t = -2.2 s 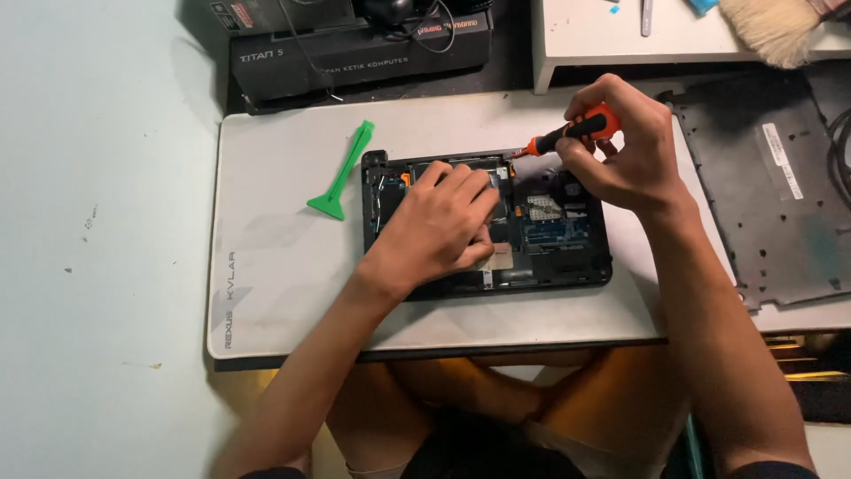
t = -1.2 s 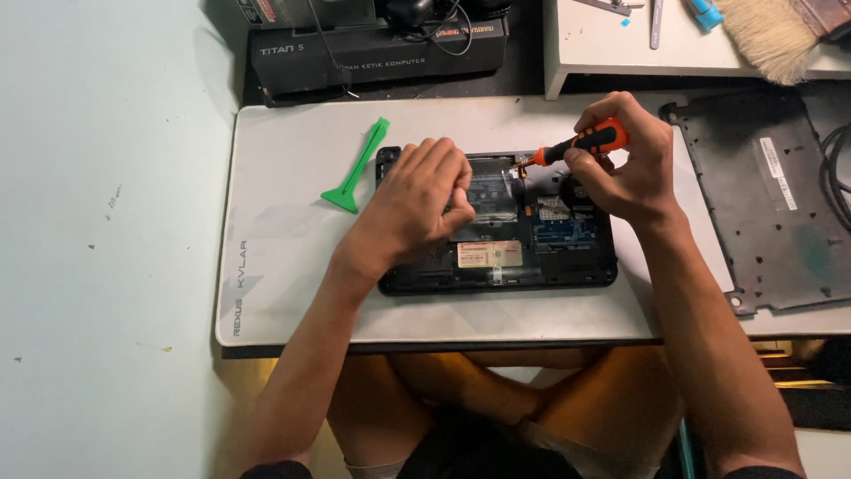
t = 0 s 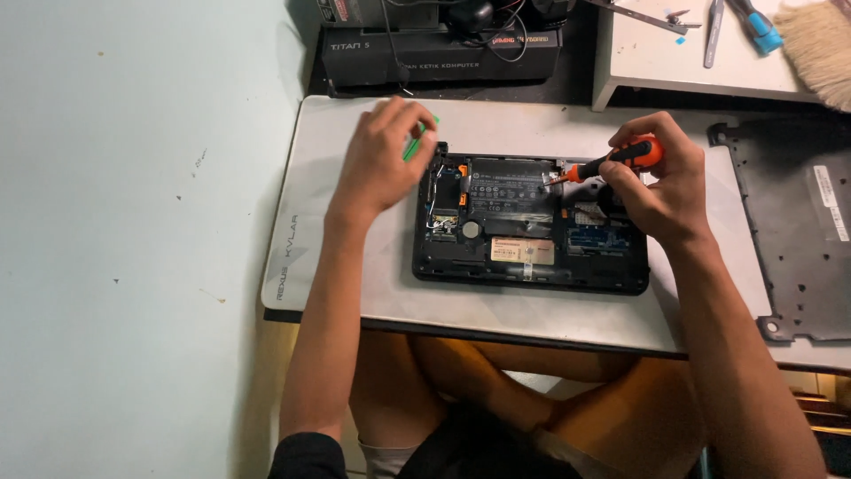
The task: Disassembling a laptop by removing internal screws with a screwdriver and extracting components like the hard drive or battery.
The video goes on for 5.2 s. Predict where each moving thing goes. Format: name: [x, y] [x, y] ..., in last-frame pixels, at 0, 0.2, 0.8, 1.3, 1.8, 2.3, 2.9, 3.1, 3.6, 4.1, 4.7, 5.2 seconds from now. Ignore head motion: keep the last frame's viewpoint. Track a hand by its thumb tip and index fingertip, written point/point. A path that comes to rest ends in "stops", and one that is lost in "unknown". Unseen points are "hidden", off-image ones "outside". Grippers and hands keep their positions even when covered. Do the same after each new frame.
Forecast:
orange and black screwdriver: [606, 164] [609, 165] [627, 155] [627, 155] [629, 154] [632, 154] [647, 149] [668, 175] [570, 172] [559, 175] outside [722, 238]
hard drive in black caddy: [511, 189] [511, 189] [518, 190] [517, 190] [517, 191] [521, 176] [531, 180] [533, 160] [528, 170] [522, 168] [781, 257] [807, 254]
left hand: [432, 135]/[431, 137] [516, 227]/[515, 172] [518, 209]/[509, 206] [521, 205]/[510, 202] [517, 221]/[504, 218] [520, 180]/[514, 181] [539, 184]/[541, 176] [533, 161]/[536, 150] [556, 182]/[557, 123] [479, 121]/[497, 93] [491, 149]/[481, 134] [490, 142]/[479, 151]
right hand: [609, 165]/[618, 147] [610, 153]/[622, 142] [627, 138]/[635, 133] [631, 135]/[640, 131] [632, 136]/[640, 132] [637, 135]/[644, 131] [661, 133]/[667, 132] [674, 125]/[670, 147] [540, 176]/[546, 161] [535, 179]/[531, 162] [838, 261]/[844, 237] [700, 257]/[701, 232]

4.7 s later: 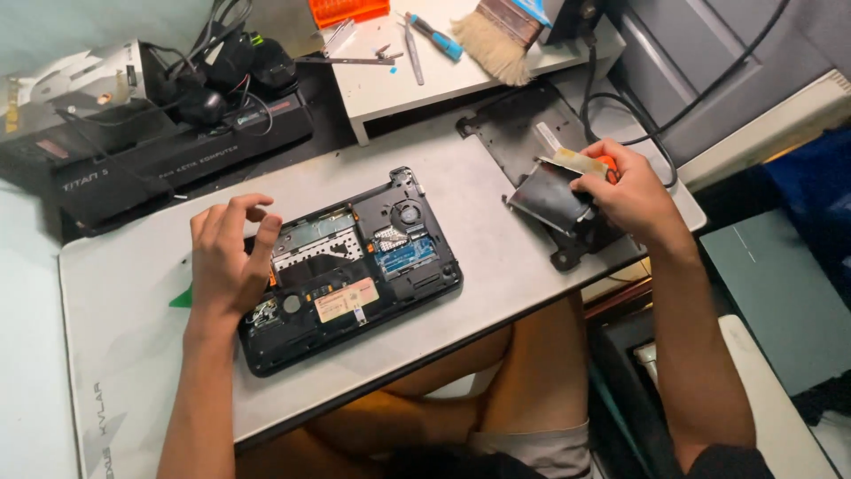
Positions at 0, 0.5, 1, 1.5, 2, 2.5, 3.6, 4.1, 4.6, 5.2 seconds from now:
orange and black screwdriver: [608, 168] [492, 207] [412, 150] [421, 142] [400, 135] [324, 173] [255, 185] [249, 190] [228, 201] [222, 194]
left hand: [279, 217]/[269, 207] [276, 212]/[276, 222] [267, 206]/[285, 224] [155, 201]/[226, 202] [209, 222]/[234, 193] [160, 182]/[242, 179] [163, 177]/[256, 177] [164, 174]/[257, 180] [166, 174]/[255, 182] [157, 181]/[247, 150]
right hand: [580, 184]/[575, 165] [485, 229]/[477, 209] [394, 110]/[383, 130] [415, 98]/[400, 118] [397, 91]/[390, 112] [324, 175]/[325, 155] [246, 189]/[252, 168] [241, 193]/[243, 170] [214, 193]/[273, 191] [174, 215]/[220, 178]

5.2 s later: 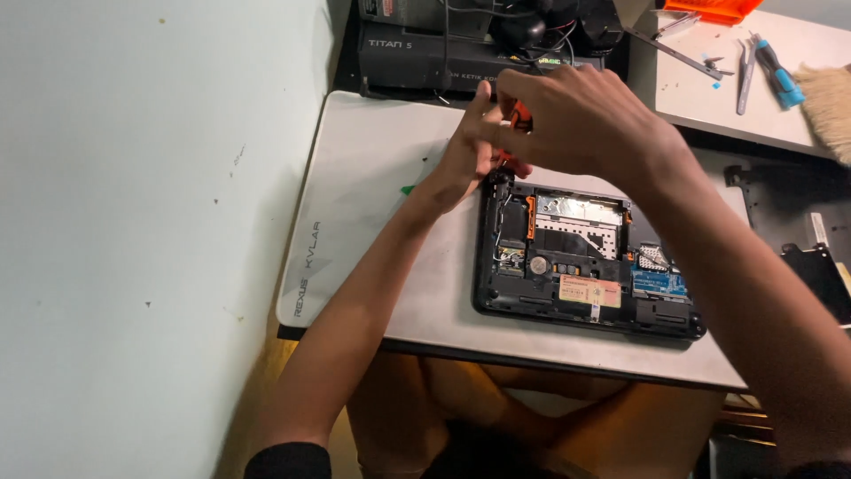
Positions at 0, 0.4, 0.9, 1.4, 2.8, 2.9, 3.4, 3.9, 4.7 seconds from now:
orange and black screwdriver: [517, 128] [513, 134] [523, 126] [522, 133] [508, 141] [504, 138] [515, 128] stops
left hand: [478, 86]/[538, 93] [479, 84]/[541, 111] [485, 88]/[536, 134] [484, 86]/[536, 130] [481, 115]/[511, 157] [482, 107]/[516, 155] [502, 118]/[516, 133] [486, 108]/[506, 137] [478, 101]/[506, 129]
right hand: [475, 126]/[515, 110] [480, 121]/[534, 137] [512, 132]/[512, 100] [508, 145]/[507, 120] [493, 157]/[494, 132] [498, 140]/[506, 129] [499, 142]/[511, 124] [503, 150]/[509, 125] [501, 142]/[507, 123]

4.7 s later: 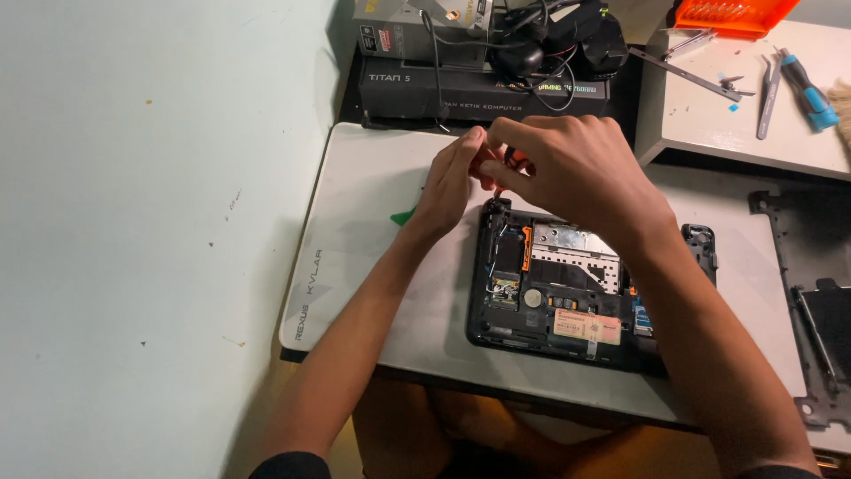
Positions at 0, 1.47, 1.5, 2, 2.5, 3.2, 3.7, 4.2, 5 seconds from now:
orange and black screwdriver: [512, 162] [517, 162] [516, 163] [539, 136] [543, 131] [535, 138] [735, 158] [772, 201] [746, 205]
left hand: [477, 129]/[506, 156] [478, 133]/[513, 161] [477, 131]/[514, 161] [486, 181]/[506, 164] [462, 147]/[472, 150] [480, 164]/[472, 172] [423, 178]/[419, 179] [607, 307]/[606, 244] [629, 300]/[608, 244]
right hand: [496, 172]/[501, 152] [494, 169]/[505, 153] [495, 169]/[506, 152] [524, 134]/[524, 111] [529, 124]/[535, 117] [525, 133]/[529, 123] [721, 136]/[768, 122] [765, 176]/[780, 180] [740, 180]/[751, 184]

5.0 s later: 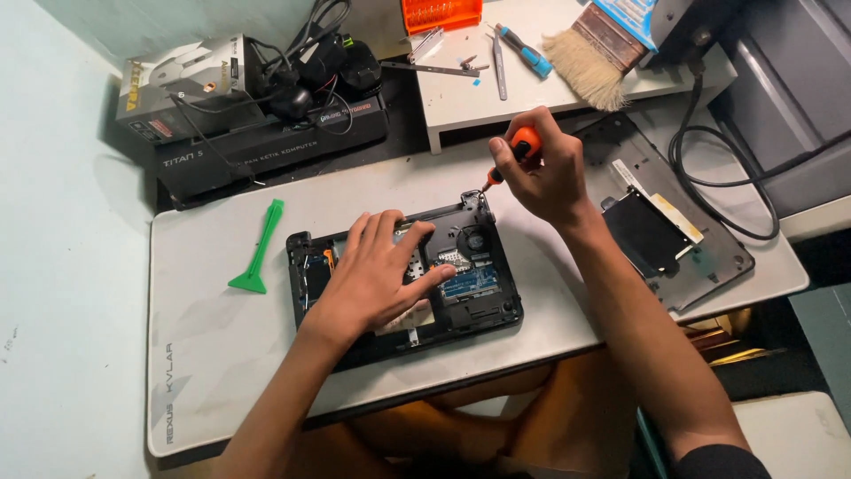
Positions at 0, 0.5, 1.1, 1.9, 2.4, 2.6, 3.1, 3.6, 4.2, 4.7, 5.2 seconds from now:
orange and black screwdriver: [512, 157] [514, 156] [511, 159] [491, 173] [491, 159] [488, 170] [486, 171] [485, 157] [490, 164] [494, 156] [493, 151]
left hand: [452, 272]/[430, 230] [491, 242]/[475, 190] [488, 242]/[476, 189] stops
right hand: [496, 139]/[509, 139] [495, 139]/[508, 141] [492, 148]/[504, 147] [486, 157]/[518, 168] [481, 170]/[511, 169] [481, 171]/[509, 174] [472, 153]/[469, 143] [468, 162]/[462, 144] [479, 150]/[481, 150] [478, 173]/[481, 148] [476, 158]/[473, 132]

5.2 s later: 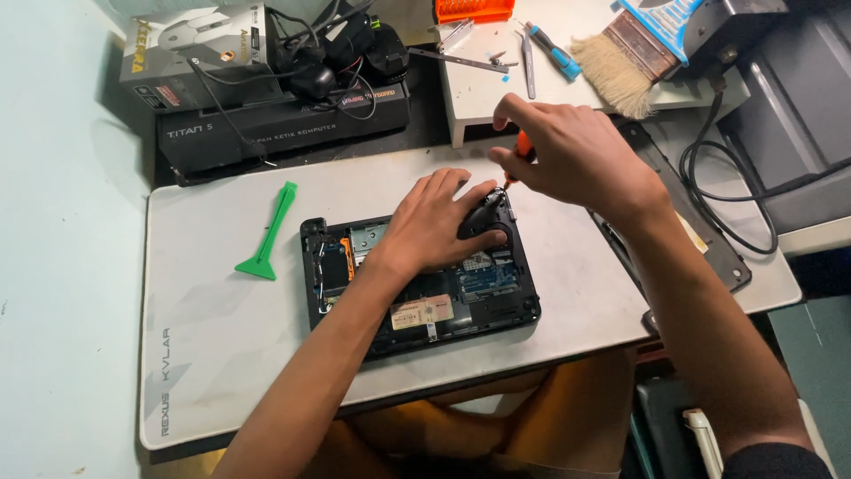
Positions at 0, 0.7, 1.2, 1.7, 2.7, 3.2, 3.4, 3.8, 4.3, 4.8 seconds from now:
orange and black screwdriver: [521, 150] [463, 152] [441, 158] [433, 157] [520, 132] [519, 145] stops
right hand: [507, 157]/[506, 130] [501, 169]/[512, 146] [477, 154]/[490, 152] [451, 165]/[439, 149] [511, 159]/[522, 133] [492, 153]/[537, 150] [504, 155]/[514, 137] [516, 143]/[517, 128] [498, 137]/[530, 119] [514, 134]/[520, 119]

